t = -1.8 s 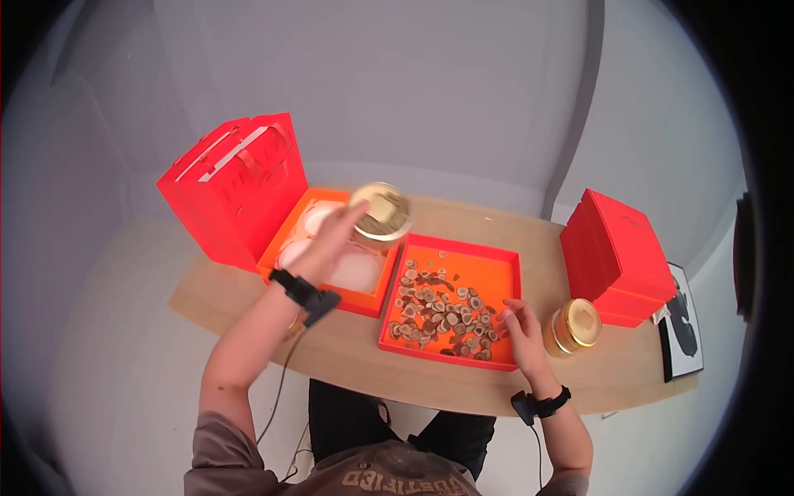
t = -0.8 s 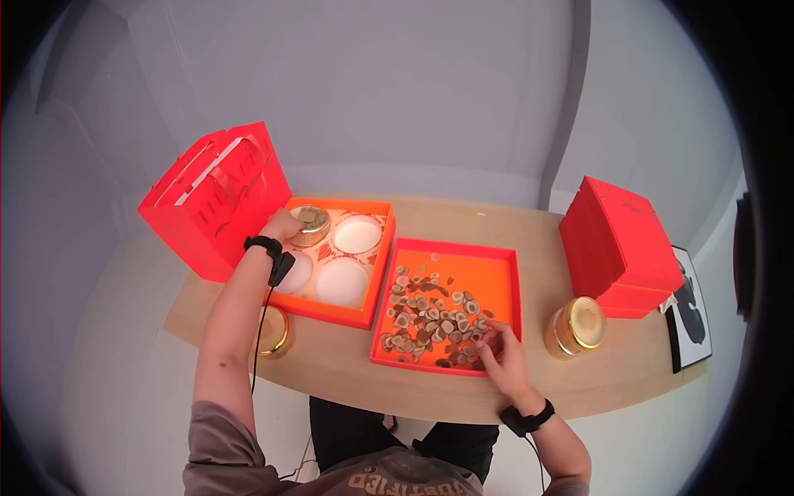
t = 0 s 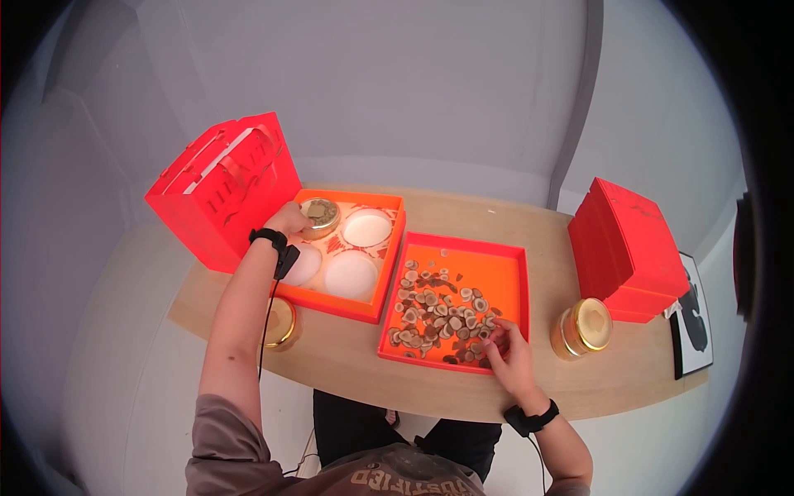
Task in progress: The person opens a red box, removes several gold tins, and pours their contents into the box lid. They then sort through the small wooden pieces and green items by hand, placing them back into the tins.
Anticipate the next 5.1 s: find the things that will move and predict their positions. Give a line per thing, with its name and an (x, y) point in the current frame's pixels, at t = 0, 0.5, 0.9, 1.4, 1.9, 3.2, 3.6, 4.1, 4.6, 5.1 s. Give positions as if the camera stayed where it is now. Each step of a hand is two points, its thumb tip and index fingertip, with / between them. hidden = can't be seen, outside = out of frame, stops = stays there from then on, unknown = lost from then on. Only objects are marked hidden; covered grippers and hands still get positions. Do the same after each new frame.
gold tin with textured insert: (587, 326) (587, 326) (587, 326) (587, 326) (587, 326) (587, 326) (584, 322) (581, 317) (458, 365) (454, 365)
clear gold-rimmed tin lid: (593, 322) (593, 322) (593, 322) (593, 322) (593, 322) (593, 322) (590, 319) (587, 314) (471, 366) (480, 361)
left hand: (312, 223)/(305, 214) (332, 226)/(314, 204) (333, 232)/(314, 200) (332, 228)/(313, 197) (324, 221)/(319, 204) (342, 226)/(342, 205) (427, 365)/(435, 345) (429, 370)/(439, 352) (433, 367)/(468, 347) (416, 347)/(461, 339)

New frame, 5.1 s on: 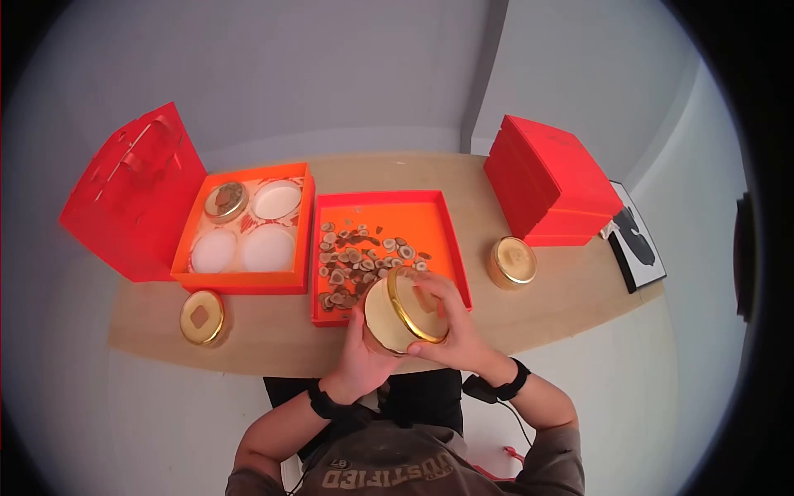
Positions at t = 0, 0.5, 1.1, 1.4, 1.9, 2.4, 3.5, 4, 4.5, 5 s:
gold tin with textured insert: (395, 317) (349, 240) (357, 220) (379, 226) (442, 220) (431, 233) (427, 236) (426, 237) (426, 238) (418, 244)
clear gold-rimmed tin lid: (419, 304) (514, 247) (512, 253) stops
round brown wooden slice: hidden hidden hidden hidden hidden hidden hidden hidden (384, 264) (392, 230)
left hand: (347, 302)/(393, 286) (302, 231)/(354, 219) (315, 206)/(357, 197) (341, 205)/(382, 202) (399, 196)/(410, 211) (388, 260)/(389, 242) (381, 260)/(383, 252) (384, 263)/(391, 253) (382, 266)/(388, 257) (392, 226)/(391, 218)
right hand: (404, 352)/(417, 283) (499, 267)/(524, 227) (502, 260)/(523, 227) (441, 225)/(440, 213) (457, 203)/(440, 202) (462, 209)/(444, 209) (459, 208)/(442, 211) (459, 209)/(440, 210) (458, 209)/(440, 210) (451, 215)/(436, 217)

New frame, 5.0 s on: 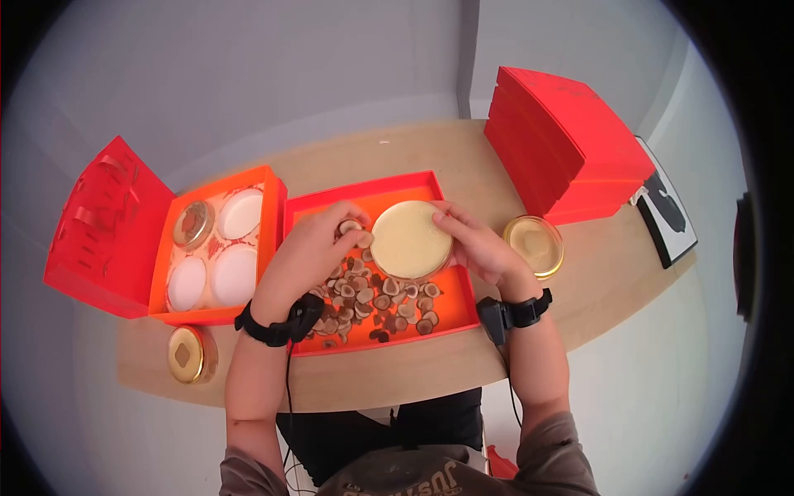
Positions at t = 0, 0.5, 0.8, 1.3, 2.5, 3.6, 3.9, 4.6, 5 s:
round brown wooden slice: (363, 239) (401, 252) (401, 253) (410, 232) (408, 234) hidden hidden (409, 236) (407, 236)
round brown wooden slice: (350, 227) (386, 233) (420, 234) (421, 220) (419, 221) hidden hidden (419, 223) (418, 225)
left hand: (361, 235)/(361, 223) (389, 246)/(400, 230) (392, 248)/(405, 226) (352, 273)/(352, 260) (351, 274)/(358, 264) (350, 274)/(348, 262) (351, 269)/(348, 256) (355, 268)/(349, 256) (353, 232)/(345, 225)
right hand: (439, 208)/(423, 210) (429, 221)/(411, 221) (429, 221)/(410, 222) (441, 204)/(421, 203) (441, 205)/(421, 203) unknown

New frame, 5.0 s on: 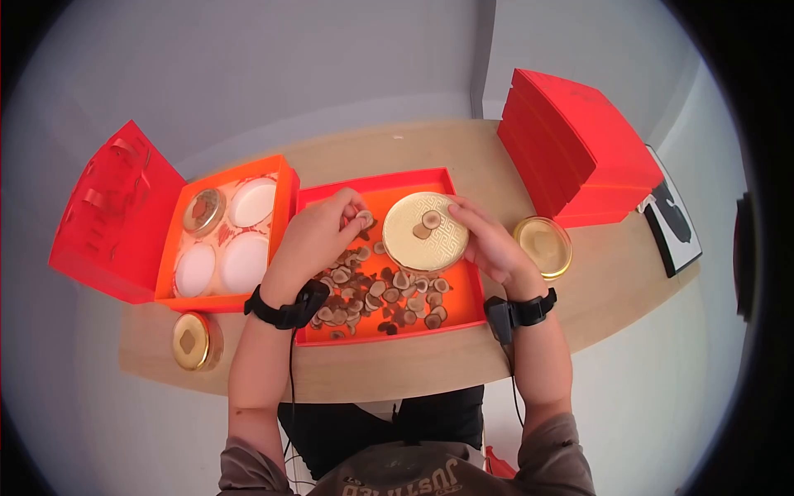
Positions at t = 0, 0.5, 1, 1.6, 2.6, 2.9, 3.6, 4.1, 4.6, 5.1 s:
gold tin with textured insert: (426, 233) (417, 253) (421, 243) (426, 232) (426, 232) (425, 232) (427, 231) (426, 231) (427, 231) (424, 239)
round brown wooden slice: (421, 231) (412, 254) (417, 243) (423, 230) (423, 231) (424, 231) (425, 230) (425, 231) (426, 230) (422, 237)
round brown wooden slice: (432, 219) (423, 238) (427, 229) (432, 218) (432, 219) (433, 219) (433, 218) (433, 219) (433, 218) (429, 225)
round brown wooden slice: (363, 219) (413, 244) (413, 235) (412, 226) (412, 227) (412, 227) (413, 226) (413, 227) (414, 226) hidden
round brown wooden slice: hidden hidden (407, 240) (414, 216) (413, 217) (414, 216) (414, 215) (415, 216) (416, 216) hidden
round brown wooden slice: hidden hidden hidden hidden hidden hidden hidden (362, 264) (370, 251) (366, 233)
left hand: (367, 224)/(359, 216) (404, 241)/(404, 234) (400, 239)/(407, 226) (344, 261)/(344, 245) (350, 283)/(355, 253) (350, 277)/(356, 255) (354, 252)/(363, 241) (355, 268)/(362, 248) (368, 253)/(359, 247) (361, 237)/(355, 240)
right hand: (453, 203)/(433, 201) (443, 218)/(422, 216) unknown

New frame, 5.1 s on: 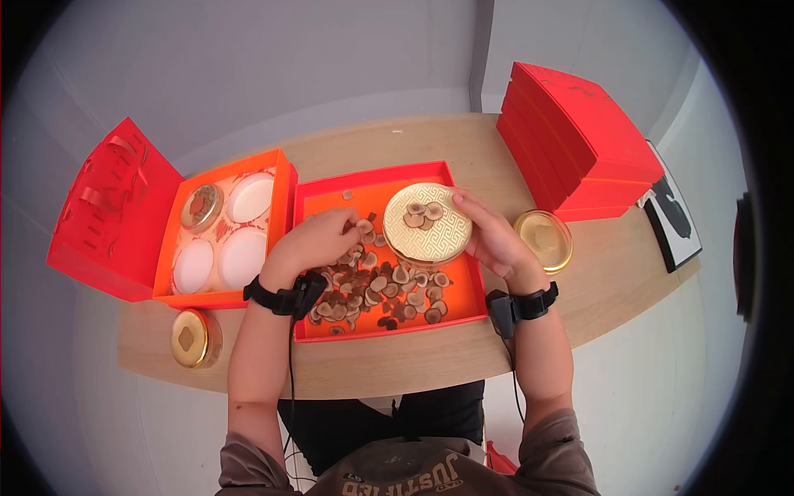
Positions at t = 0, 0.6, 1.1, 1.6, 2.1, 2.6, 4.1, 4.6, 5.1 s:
round brown wooden slice: (365, 227) (402, 232) (409, 246) (412, 237) (417, 226) stops
round brown wooden slice: hidden hidden hidden hidden hidden (359, 256) (410, 236) stops
left hand: (360, 231)/(354, 234) (393, 234)/(391, 236) (393, 232)/(391, 225) (382, 217)/(382, 203) (349, 257)/(355, 238) (347, 259)/(348, 248) (363, 232)/(361, 220) (359, 255)/(355, 240) (369, 261)/(367, 246)

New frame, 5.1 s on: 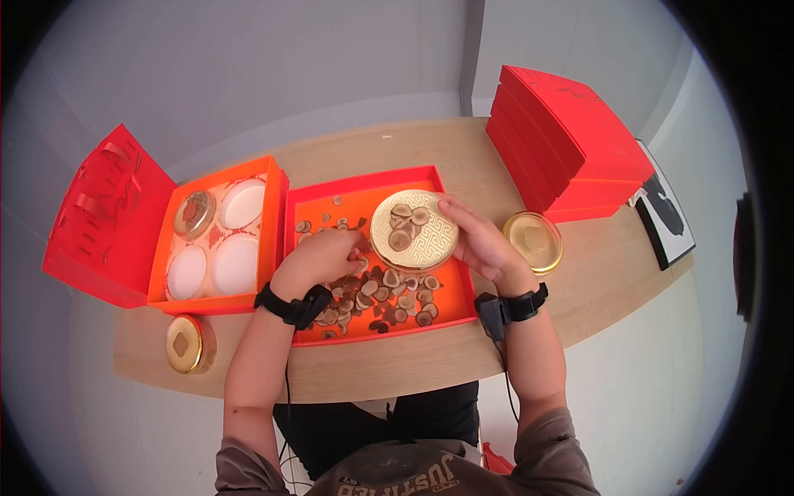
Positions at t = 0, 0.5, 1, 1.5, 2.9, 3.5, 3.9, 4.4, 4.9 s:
gold tin with textured insert: (414, 231) (414, 231) (414, 234) (408, 247) (417, 228) (416, 230) (414, 235) (415, 234) (421, 223)
round brown wooden slice: (420, 216) (420, 216) (419, 219) (411, 232) (424, 212) (422, 214) (418, 219) (418, 218) (428, 206)
round brown wooden slice: (399, 240) (399, 240) (400, 244) (395, 261) (401, 241) (399, 242) (397, 249) (396, 249) (404, 234)
round brown wooden slice: hidden hidden (387, 240) (398, 255) (411, 227) (411, 227) (408, 237) (409, 237) (416, 221)
round brown wooden slice: hidden hidden hidden hidden hidden (356, 230) (402, 222) (414, 242) (423, 228)
left hand: (360, 265)/(358, 251) (360, 265)/(357, 255) (378, 236)/(371, 230) (395, 250)/(390, 239) (348, 253)/(347, 244) (345, 229)/(347, 229) (389, 224)/(397, 213) (392, 224)/(397, 212) (370, 243)/(360, 237)

